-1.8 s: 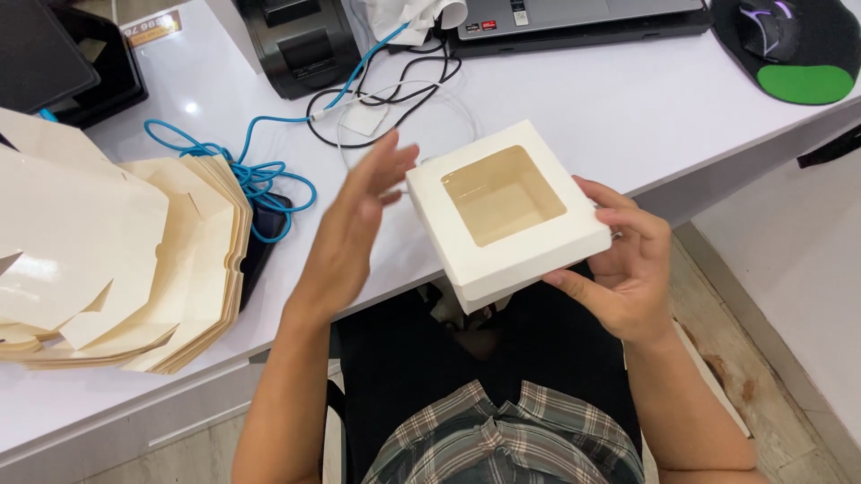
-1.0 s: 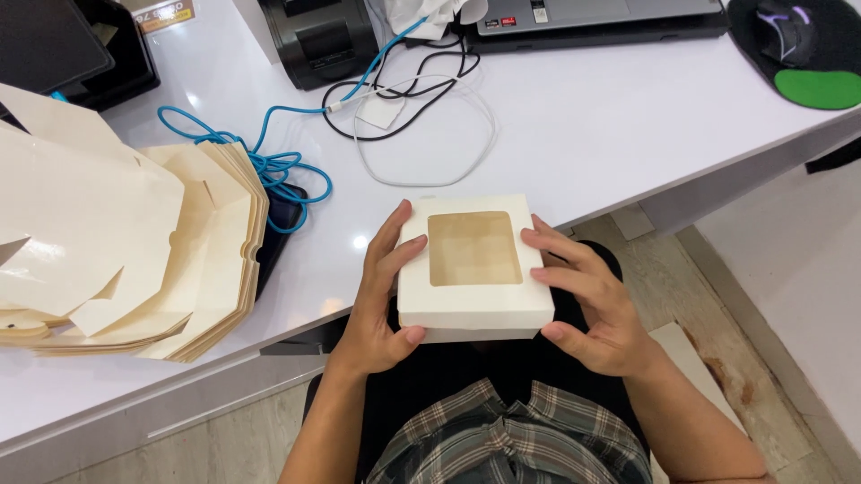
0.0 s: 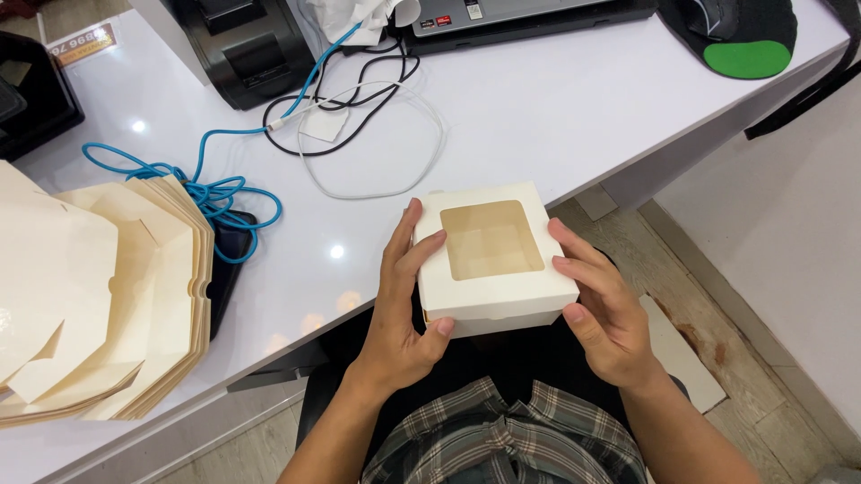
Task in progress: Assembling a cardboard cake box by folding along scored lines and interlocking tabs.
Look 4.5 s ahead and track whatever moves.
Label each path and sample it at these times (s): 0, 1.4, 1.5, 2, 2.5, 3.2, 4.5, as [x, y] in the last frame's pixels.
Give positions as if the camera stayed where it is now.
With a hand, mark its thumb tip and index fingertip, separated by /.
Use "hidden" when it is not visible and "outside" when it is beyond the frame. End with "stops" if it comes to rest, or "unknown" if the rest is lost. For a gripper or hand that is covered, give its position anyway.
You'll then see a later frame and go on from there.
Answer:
white cardboard cake box with window: [492, 257] [467, 258] [467, 260] [471, 255] [471, 254] [469, 255] [457, 253]
left hand: [455, 320]/[444, 233] [428, 325]/[422, 251] [431, 327]/[421, 252] [445, 328]/[429, 259] [444, 321]/[430, 256] [444, 324]/[424, 255] [424, 314]/[399, 245]
right hand: [571, 303]/[557, 260] [552, 294]/[536, 250] [552, 293]/[536, 248] [553, 289]/[538, 246] [544, 292]/[530, 248] [551, 287]/[533, 242] [534, 296]/[532, 244]

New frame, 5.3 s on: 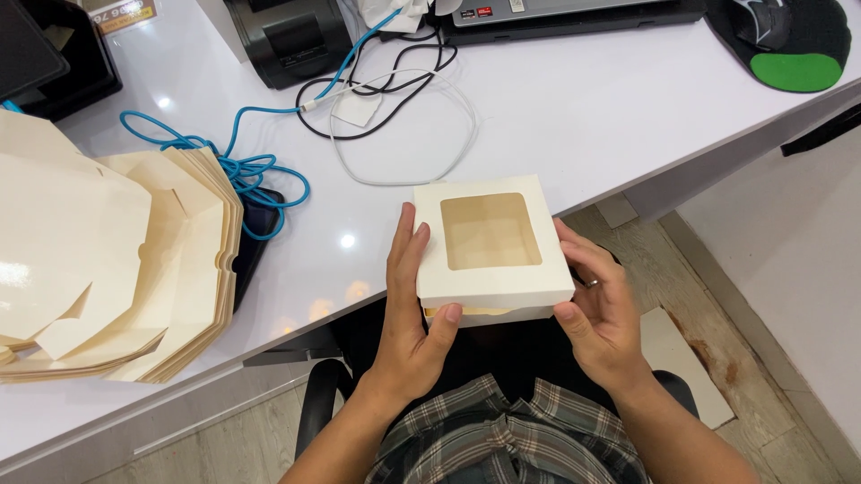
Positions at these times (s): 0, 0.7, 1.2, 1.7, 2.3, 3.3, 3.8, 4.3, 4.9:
white cardboard cake box with window: [491, 247] [496, 248] [502, 248] [508, 248] [512, 248] [508, 243] [507, 243] [496, 242] [503, 254]
left hand: [453, 301]/[423, 228] [475, 318]/[425, 232] [485, 321]/[444, 240] [492, 330]/[458, 245] [494, 331]/[467, 249] [481, 314]/[482, 263] [483, 315]/[500, 294] [465, 322]/[470, 268] [483, 334]/[471, 297]
right hand: [562, 304]/[567, 248] [568, 295]/[571, 246] [580, 292]/[574, 240] [587, 287]/[578, 238] [591, 285]/[582, 235] [588, 288]/[559, 252] [589, 286]/[556, 255] [576, 286]/[555, 257] [537, 326]/[575, 280]

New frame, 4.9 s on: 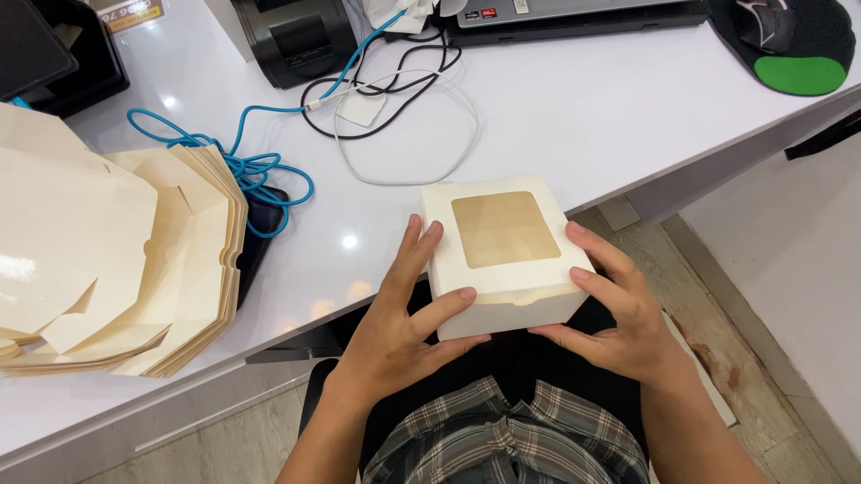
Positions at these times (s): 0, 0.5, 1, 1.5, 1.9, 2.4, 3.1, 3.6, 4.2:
white cardboard cake box with window: [504, 253] [504, 254] [501, 255] [502, 256] [488, 254] [449, 254] [508, 246] [569, 246] [524, 244]
left hand: [484, 332]/[472, 294] [487, 334]/[470, 295] [485, 336]/[467, 299] [484, 336]/[465, 298] [474, 332]/[457, 300] [441, 334]/[418, 306] [484, 320]/[473, 286] [533, 319]/[533, 282] [494, 329]/[473, 299]
right hand: [538, 325]/[576, 278] [528, 327]/[570, 278] [536, 313]/[563, 282] [534, 314]/[563, 282] [522, 312]/[548, 283] [488, 309]/[507, 281] [539, 304]/[566, 276] [590, 310]/[631, 285] [576, 311]/[656, 278]

